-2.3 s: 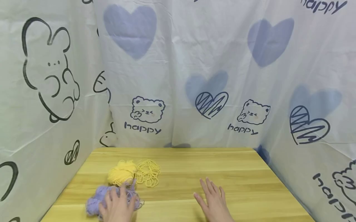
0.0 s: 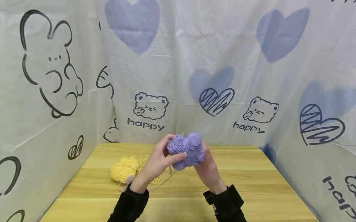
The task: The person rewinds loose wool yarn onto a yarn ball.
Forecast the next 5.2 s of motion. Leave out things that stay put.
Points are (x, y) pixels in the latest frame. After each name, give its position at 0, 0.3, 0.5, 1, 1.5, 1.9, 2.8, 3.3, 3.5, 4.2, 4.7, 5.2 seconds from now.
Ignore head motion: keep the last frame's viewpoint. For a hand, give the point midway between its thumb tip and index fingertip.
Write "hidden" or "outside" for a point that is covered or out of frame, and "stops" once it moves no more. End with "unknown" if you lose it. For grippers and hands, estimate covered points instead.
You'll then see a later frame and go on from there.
purple yarn ball with loose trailing yarn: (187, 151) (180, 147) (167, 139) (161, 141) (169, 152) (177, 165) (181, 172) (177, 172) (176, 174) (175, 164) (167, 156) (166, 156)
left hand: (182, 147) (174, 142) (161, 135) (155, 137) (168, 152) (175, 166) (176, 171) (172, 170) (170, 171) (169, 160) (160, 151) (162, 153)
right hand: (195, 140) (187, 148) (181, 159) unknown

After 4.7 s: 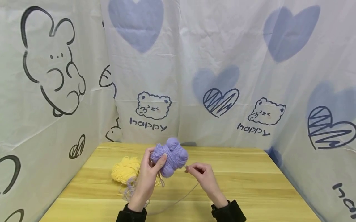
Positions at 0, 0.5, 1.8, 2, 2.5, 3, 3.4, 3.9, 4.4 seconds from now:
purple yarn ball with loose trailing yarn: (170, 157) (168, 158) (188, 183) (188, 184) (182, 168) (174, 159) (171, 157) (170, 158) (181, 171)
left hand: (162, 152) (164, 154) (183, 181) (182, 180) (174, 164) (166, 156) (163, 153) (165, 155) (177, 170)
right hand: (185, 170) (184, 176) (194, 170) (192, 170) (189, 172) (186, 171) (185, 172) (185, 174) (192, 174)

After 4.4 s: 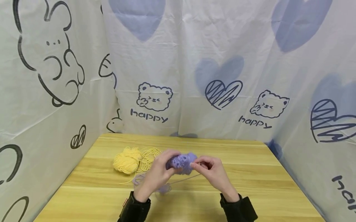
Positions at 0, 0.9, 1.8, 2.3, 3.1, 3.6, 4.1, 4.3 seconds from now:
purple yarn ball with loose trailing yarn: (182, 163) (186, 168) (165, 146) (176, 154) (188, 177) (169, 145) (159, 141) (165, 145)
left hand: (178, 162) (177, 163) (157, 144) (171, 156) (181, 172) (160, 146) (151, 142) (160, 146)
right hand: (193, 167) (189, 163) (185, 168) unknown

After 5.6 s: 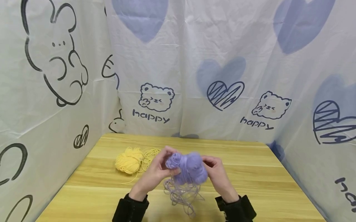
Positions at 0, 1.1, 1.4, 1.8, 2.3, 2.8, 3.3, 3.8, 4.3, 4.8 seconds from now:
purple yarn ball with loose trailing yarn: (188, 168) (157, 142) (175, 152) (194, 179) (191, 172) (173, 148) (162, 142) (172, 152) (189, 178) (191, 176)
left hand: (177, 164) (150, 142) (170, 154) (188, 177) (181, 167) (161, 149) (151, 144) (168, 153) (184, 177) (182, 171)

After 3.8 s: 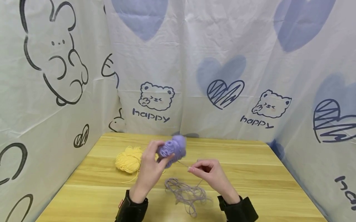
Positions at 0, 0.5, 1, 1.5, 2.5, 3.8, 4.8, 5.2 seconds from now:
purple yarn ball with loose trailing yarn: (172, 150) (189, 177) (191, 175) (178, 151) (186, 175) (173, 149) (188, 178) (189, 179)
left hand: (169, 152) (184, 175) (183, 170) (168, 150) (181, 172) (164, 148) (183, 173) (182, 172)
right hand: (191, 171) (196, 168) (194, 165) (190, 169) (201, 165) (188, 172) (194, 167) (195, 166)

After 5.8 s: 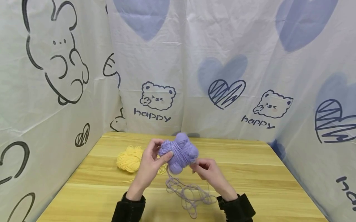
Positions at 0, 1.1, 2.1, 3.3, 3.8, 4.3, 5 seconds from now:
purple yarn ball with loose trailing yarn: (179, 153) (173, 151) (185, 174) (189, 183) (195, 175) (185, 161) (164, 144)
left hand: (168, 150) (164, 149) (183, 172) (181, 176) (184, 166) (178, 160) (159, 145)
right hand: (191, 170) (191, 168) (196, 169) (205, 160) (194, 162) unknown

